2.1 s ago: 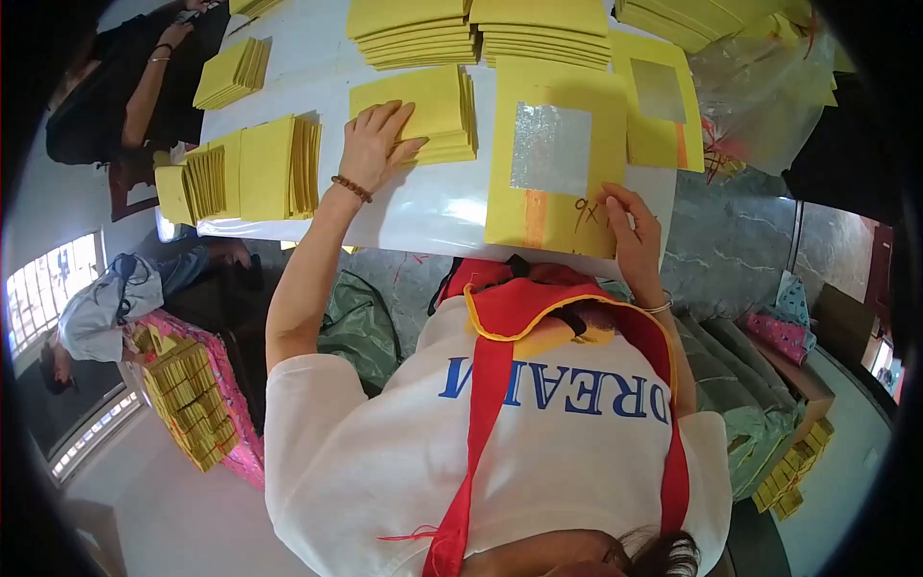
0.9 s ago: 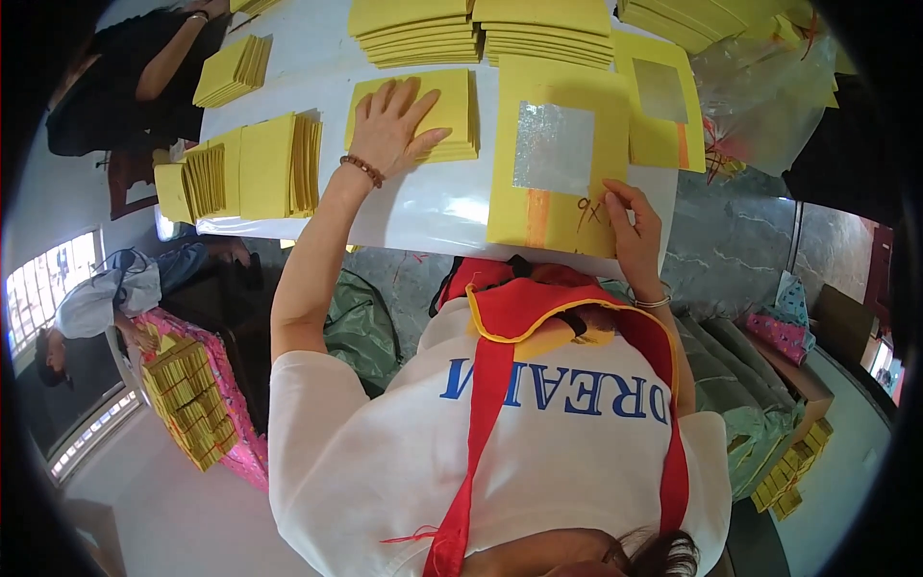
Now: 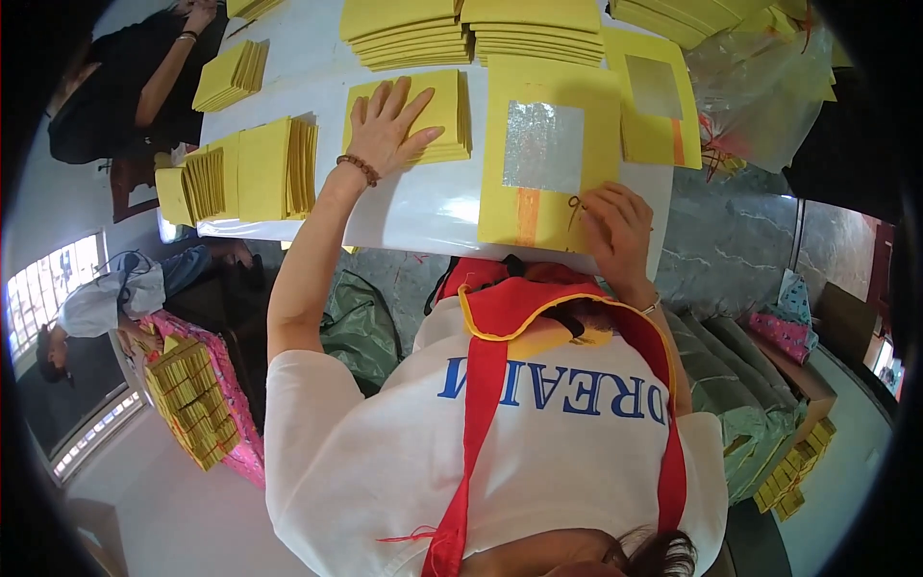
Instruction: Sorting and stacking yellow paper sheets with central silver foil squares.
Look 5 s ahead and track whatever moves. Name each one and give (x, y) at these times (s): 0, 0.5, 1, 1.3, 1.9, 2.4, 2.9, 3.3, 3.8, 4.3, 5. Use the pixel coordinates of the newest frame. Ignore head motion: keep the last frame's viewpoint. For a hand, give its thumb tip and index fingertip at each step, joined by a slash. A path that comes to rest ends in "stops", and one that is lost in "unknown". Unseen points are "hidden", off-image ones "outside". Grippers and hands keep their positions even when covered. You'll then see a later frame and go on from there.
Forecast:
left hand: (436, 135)/(429, 93) (520, 250)/(545, 209) (511, 255)/(544, 209) unknown
right hand: (594, 210)/(592, 194) (589, 214)/(590, 198) (601, 206)/(596, 192) (598, 211)/(591, 189) (585, 208)/(572, 188) (587, 219)/(576, 197) (591, 223)/(581, 206) (603, 214)/(582, 202) (582, 230)/(582, 198) (587, 225)/(588, 184) (588, 223)/(585, 187)

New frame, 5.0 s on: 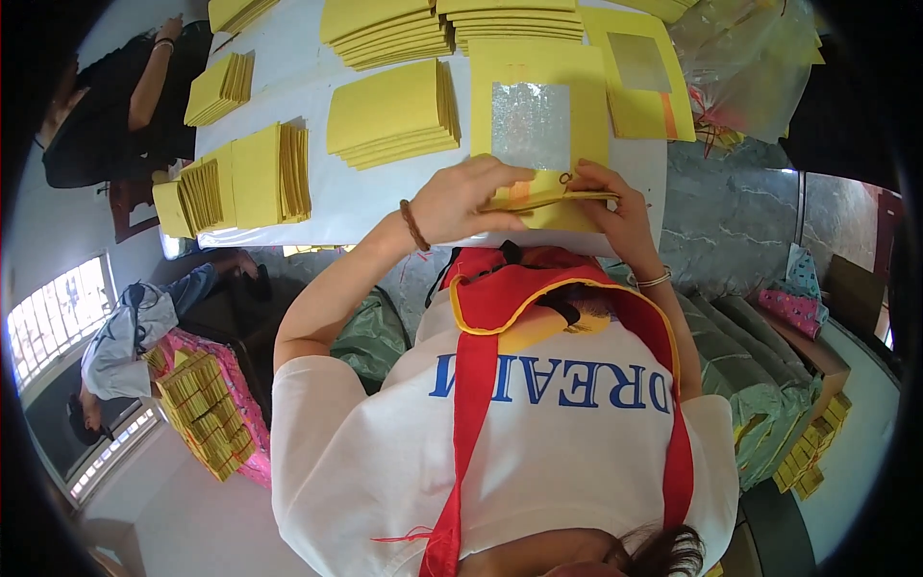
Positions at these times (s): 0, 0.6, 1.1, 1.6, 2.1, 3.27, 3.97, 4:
left hand: (514, 213)/(527, 188) (499, 237)/(531, 207) (502, 231)/(526, 206) (493, 232)/(521, 205) (493, 211)/(501, 200) (492, 184)/(504, 149) (494, 132)/(496, 128) (493, 132)/(496, 127)
right hand: (583, 202)/(577, 166) (595, 182)/(585, 164) (595, 181)/(586, 164) (598, 180)/(587, 165) (600, 179)/(590, 164) (572, 206)/(587, 140) (605, 139)/(612, 120) (604, 139)/(611, 120)

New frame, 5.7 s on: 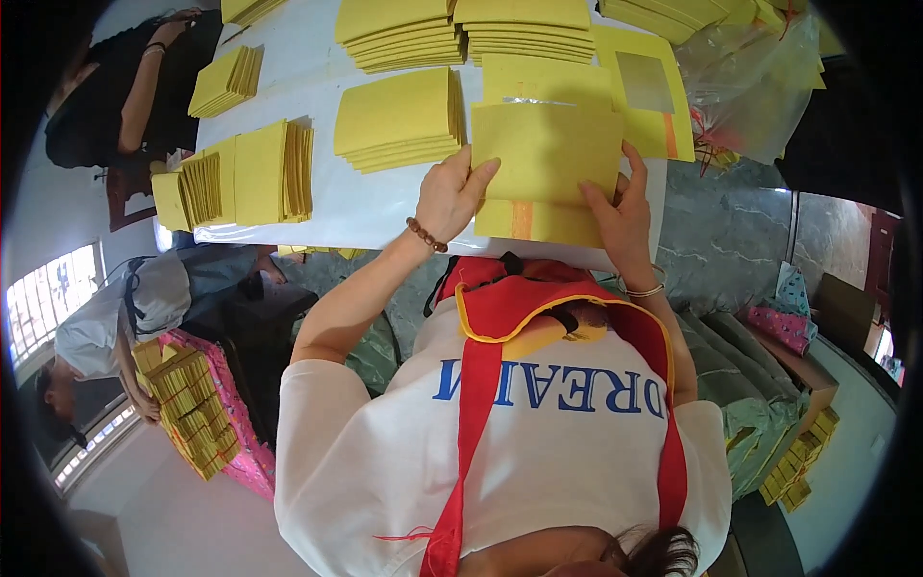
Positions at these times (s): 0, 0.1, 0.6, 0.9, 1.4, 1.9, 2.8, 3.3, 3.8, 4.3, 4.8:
yellow foil paper bundle marked 9x: (547, 153) (542, 149) (539, 151) (537, 150) (539, 150) (540, 152) (539, 152) (537, 152) (538, 151) (478, 90) (390, 104)
left hand: (493, 163)/(484, 170) (489, 156)/(479, 167) (488, 152)/(485, 162) (488, 151)/(482, 160) (486, 148)/(475, 152) (557, 181)/(557, 138) (540, 171)/(544, 121) (549, 211)/(559, 157) (540, 199)/(562, 158) (438, 127)/(467, 81) (373, 138)/(396, 98)
right hand: (587, 184)/(614, 148) (588, 181)/(622, 139) (581, 175)/(588, 147) (580, 173)/(588, 146) (579, 175)/(587, 150) (579, 173)/(587, 149) (533, 239)/(541, 187) (530, 244)/(539, 188) (640, 184)/(631, 148) (629, 195)/(642, 152) (583, 196)/(580, 171)

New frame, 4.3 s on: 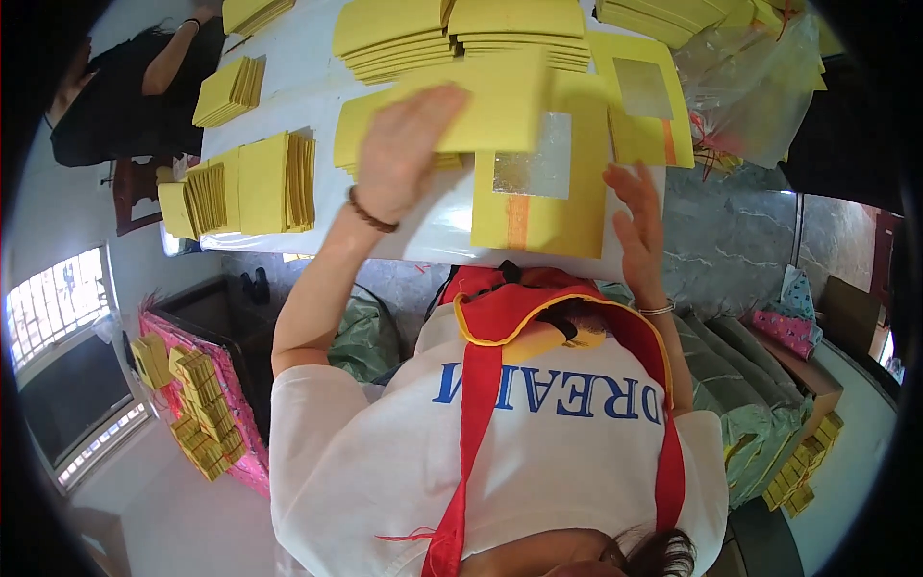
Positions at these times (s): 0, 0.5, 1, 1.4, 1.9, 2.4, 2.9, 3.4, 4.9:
yellow foil paper bundle marked 9x: (470, 104) (388, 116) (392, 123) (393, 122) (392, 120) (390, 119) (390, 121) (389, 121) (387, 110)
left hand: (432, 141)/(458, 96) (372, 150)/(393, 110) (409, 177)/(406, 127) (407, 162)/(402, 120) (403, 159)/(398, 120) (400, 155)/(393, 123) (407, 164)/(395, 123) (408, 169)/(400, 125) (491, 254)/(512, 219)
right hand: (624, 206)/(638, 162) (579, 206)/(576, 181) unknown

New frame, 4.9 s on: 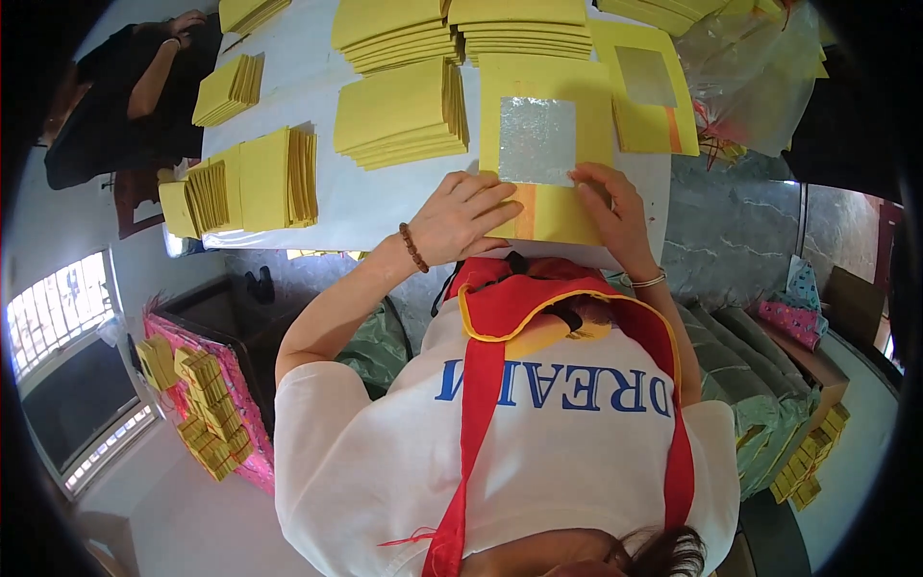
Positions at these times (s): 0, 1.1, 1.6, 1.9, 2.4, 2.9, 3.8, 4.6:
left hand: (498, 243)/(519, 208) (495, 215)/(496, 209) (489, 197)/(493, 201) (489, 198)/(493, 200) (509, 210)/(535, 189) (491, 221)/(542, 222) (495, 213)/(502, 202) (471, 195)/(496, 173)
right hand: (586, 189)/(581, 170) (612, 172)/(587, 166) (582, 215)/(583, 166) (585, 216)/(584, 169) (589, 196)/(583, 177) (588, 204)/(585, 167) (593, 204)/(590, 166) (602, 219)/(601, 206)

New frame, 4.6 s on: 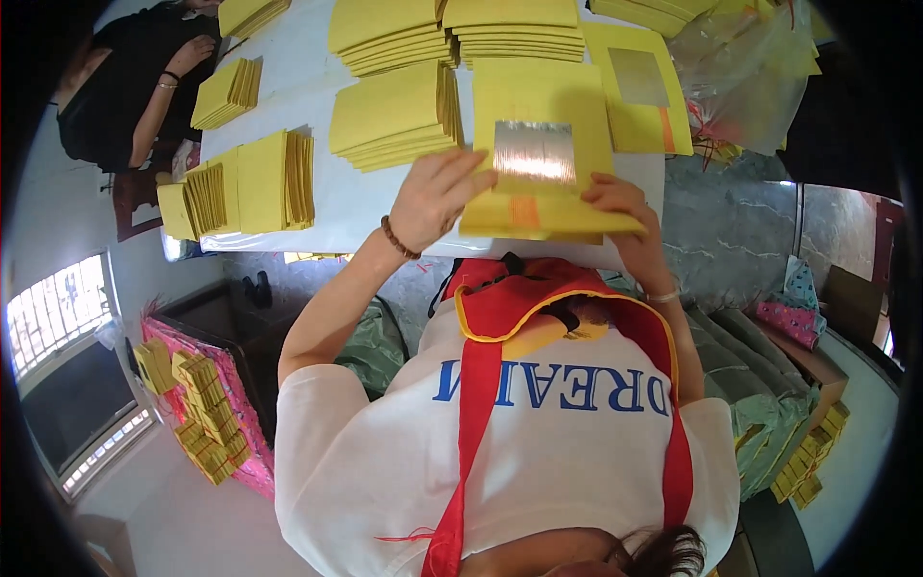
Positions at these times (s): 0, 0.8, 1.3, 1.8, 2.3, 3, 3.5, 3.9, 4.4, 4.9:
yellow foil paper bundle: (539, 151) (531, 157) (535, 159) (537, 157) (537, 159) (538, 146) (387, 87) (374, 99) stops
single yellow sheet with foil square: (544, 217) (544, 217) (544, 217) (544, 217) (544, 217) (544, 217) (642, 174) (738, 134) (679, 158) (644, 173)
left hand: (466, 195)/(491, 173) (470, 177)/(461, 193) (473, 180)/(464, 194) (475, 172)/(466, 174) (562, 227)/(563, 168) (530, 184)/(551, 145) (375, 122)/(390, 86) (649, 115)/(681, 87) (565, 164)/(567, 121) unknown
right hand: (597, 218)/(596, 204) (583, 184)/(586, 162) (587, 178)/(586, 173) (583, 176)/(584, 171) (584, 184)/(598, 158) (674, 177)/(650, 144) (573, 201)/(568, 175) (736, 124)/(755, 116) (693, 146)/(678, 140) (720, 208)/(711, 203)

